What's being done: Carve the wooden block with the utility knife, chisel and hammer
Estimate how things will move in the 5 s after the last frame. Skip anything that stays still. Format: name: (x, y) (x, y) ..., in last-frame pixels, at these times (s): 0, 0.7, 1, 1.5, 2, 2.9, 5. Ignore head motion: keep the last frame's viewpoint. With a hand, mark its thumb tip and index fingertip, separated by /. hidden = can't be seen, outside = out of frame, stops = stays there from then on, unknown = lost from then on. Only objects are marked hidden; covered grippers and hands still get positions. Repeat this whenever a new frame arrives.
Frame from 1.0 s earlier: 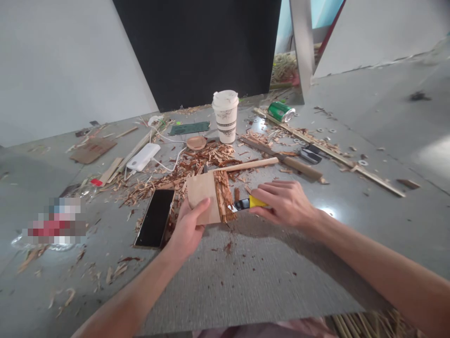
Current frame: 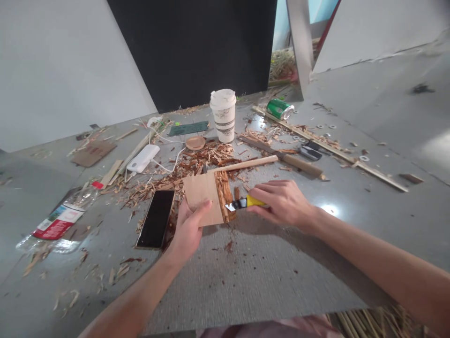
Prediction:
flat wooden block with carved brown edge: (208, 199) (206, 197) (212, 201) (211, 199) (214, 204) (212, 200) (236, 198)
yellow and black utility knife: (251, 201) (248, 206) (254, 198) (269, 178) (255, 198) (266, 178) (261, 187)
left hand: (211, 201)/(202, 186) (207, 196)/(200, 184) (211, 200)/(202, 185) (211, 201)/(203, 188) (213, 203)/(205, 190) (212, 196)/(205, 184) (150, 207)/(150, 210)
right hand: (247, 204)/(256, 201) (246, 212)/(253, 209) (247, 207)/(256, 202) (266, 178)/(274, 184) (249, 205)/(258, 202) (257, 180)/(270, 189) (246, 193)/(260, 198)

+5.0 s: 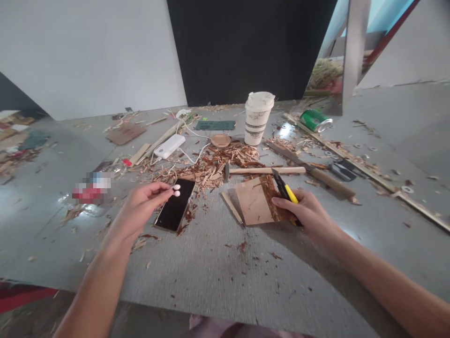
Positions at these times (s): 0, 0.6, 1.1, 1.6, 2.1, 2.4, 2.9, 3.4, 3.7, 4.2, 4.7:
flat wooden block with carved brown edge: (258, 201) (259, 202) (257, 198) (252, 204) (237, 204) stops
yellow and black utility knife: (288, 195) (287, 195) (290, 196) (283, 203) (283, 209) (278, 215) (278, 213) (277, 212) (277, 211) (277, 210) (276, 207)
pair of white earbuds: (176, 190) (182, 192) (211, 220) (243, 199) (224, 192) (220, 189) (222, 190) (223, 192) stops
left hand: (178, 192)/(175, 194) (182, 192)/(181, 195) (212, 210)/(209, 215) (241, 198)/(238, 200) (222, 189)/(220, 193) (218, 187)/(216, 192) (220, 188)/(217, 193) (221, 189)/(219, 194) (221, 190)/(219, 195) (224, 191)/(222, 198) (221, 191)/(221, 198)
right hand: (270, 198)/(283, 206) (270, 198)/(283, 207) (273, 197)/(286, 210) (266, 206)/(277, 219) (275, 215)/(286, 217) (276, 220)/(286, 222) (275, 218)/(283, 220) (275, 217)/(284, 220) (275, 216)/(283, 218) (274, 214)/(280, 216) (273, 212)/(279, 213)

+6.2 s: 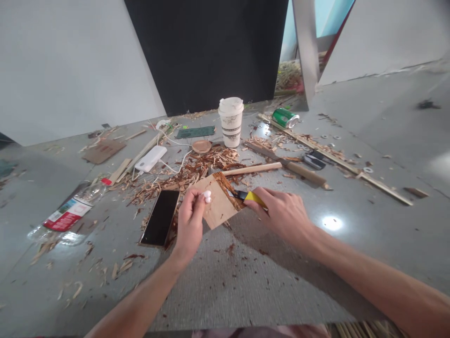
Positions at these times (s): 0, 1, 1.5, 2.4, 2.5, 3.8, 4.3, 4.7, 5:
flat wooden block with carved brown edge: (218, 200) (225, 214) (230, 220) (233, 224) (233, 227) (223, 212) stops
yellow and black utility knife: (251, 197) (270, 199) (262, 203) (265, 200) (261, 205) (266, 197) (260, 201) stops
pair of white earbuds: (207, 196) (214, 206) (223, 212) (228, 217) (231, 220) (211, 204) stops
left hand: (206, 196)/(206, 203) (209, 203)/(212, 212) (218, 207)/(219, 217) (222, 214)/(223, 222) (224, 217)/(225, 224) (207, 202)/(211, 210) stops
right hand: (246, 201)/(258, 204) (252, 205)/(271, 210) (255, 207)/(267, 213) (250, 206)/(253, 202) (247, 209)/(250, 204) (254, 201)/(270, 206) (254, 205)/(266, 209) stops

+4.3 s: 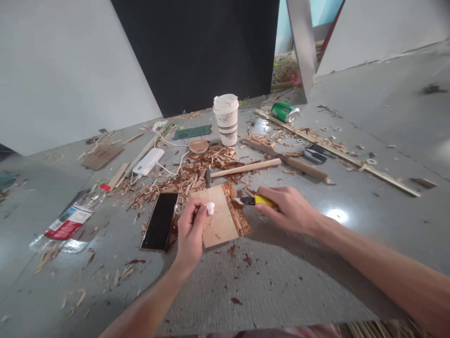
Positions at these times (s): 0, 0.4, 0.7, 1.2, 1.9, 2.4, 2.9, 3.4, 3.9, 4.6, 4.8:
flat wooden block with carved brown edge: (221, 215) (222, 215) (222, 215) (221, 213) (221, 215) (219, 221) (223, 215) (230, 217) (239, 201) (225, 225) (226, 226)
yellow and black utility knife: (259, 200) (260, 199) (259, 199) (260, 200) (259, 202) (259, 204) (261, 194) (268, 201) (273, 194) (262, 213) (263, 208)
pair of white earbuds: (210, 207) (210, 209) (211, 208) (205, 207) (203, 209) (195, 217) (196, 213) (209, 219) (186, 216) hidden hidden
left hand: (205, 205)/(208, 214) (205, 206)/(208, 213) (205, 206)/(209, 214) (202, 206)/(204, 212) (205, 207)/(204, 212) (194, 209)/(195, 218) (197, 207)/(201, 216) (206, 211)/(209, 219) (189, 197)/(186, 201) (221, 220)/(222, 210) (217, 218)/(219, 207)
right hand: (253, 205)/(265, 208) (254, 203)/(266, 207) (254, 203)/(265, 207) (254, 204)/(265, 208) (253, 207)/(265, 210) (254, 212)/(265, 212) (252, 201)/(267, 203) (252, 198)/(261, 209) (252, 203)/(266, 204) (245, 230)/(256, 232) (251, 216)/(265, 223)

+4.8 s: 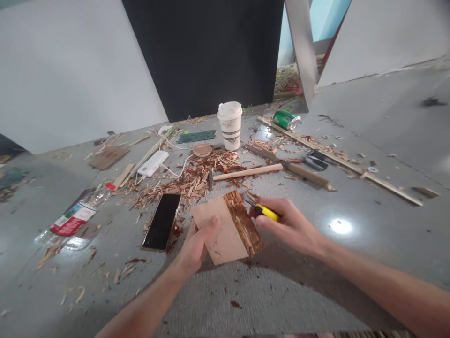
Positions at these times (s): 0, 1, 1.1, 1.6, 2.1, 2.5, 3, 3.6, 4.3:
flat wooden block with carved brown edge: (227, 227) (226, 226) (224, 226) (224, 218) (251, 180) (251, 182) (250, 182) (249, 185) (236, 197)
yellow and black utility knife: (264, 210) (264, 201) (264, 201) (262, 216) (284, 188) (283, 189) (284, 189) (283, 190) (273, 199)
pair of white earbuds: hidden hidden hidden hidden (212, 215) (214, 215) (160, 203) (168, 212) (168, 213)
left hand: (219, 218)/(220, 208) (221, 221)/(219, 211) (221, 223)/(219, 211) (214, 207)/(221, 204) (214, 226)/(216, 203) (215, 215)/(219, 201) (165, 206)/(171, 188) (165, 211)/(169, 189) (224, 204)/(226, 195)
right hand: (252, 217)/(266, 225) (257, 210)/(268, 212) (259, 202)/(272, 207) (244, 225)/(255, 225) (269, 186)/(277, 191) (268, 187)/(277, 192) (268, 188)/(278, 193) (266, 189)/(279, 195) (254, 205)/(269, 211)

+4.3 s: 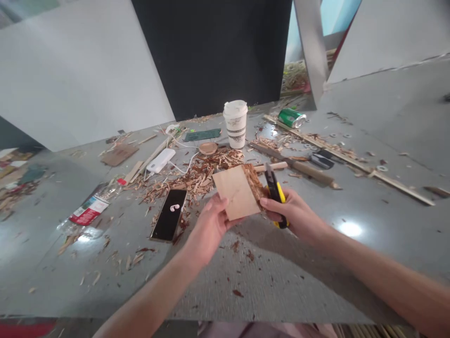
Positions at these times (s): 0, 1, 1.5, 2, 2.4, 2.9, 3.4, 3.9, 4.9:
flat wooden block with carved brown edge: (240, 192) (221, 200) (227, 206) (254, 242) (226, 206) (233, 214) (227, 208) stops
yellow and black utility knife: (276, 194) (266, 200) (265, 203) (307, 157) (274, 189) (270, 198) (270, 194) (268, 201) (268, 201)
left hand: (229, 198)/(230, 190) (219, 195)/(209, 190) (225, 200)/(214, 193) (244, 221)/(229, 213) (227, 199)/(212, 190) (237, 211)/(224, 200) (229, 199)/(216, 190) stops
right hand: (257, 200)/(272, 206) (263, 204)/(271, 208) (263, 207)/(268, 210) (299, 162)/(302, 175) (269, 190)/(279, 197) (271, 196)/(278, 198) (266, 198)/(274, 201) (266, 207)/(274, 207) (265, 206)/(273, 206)

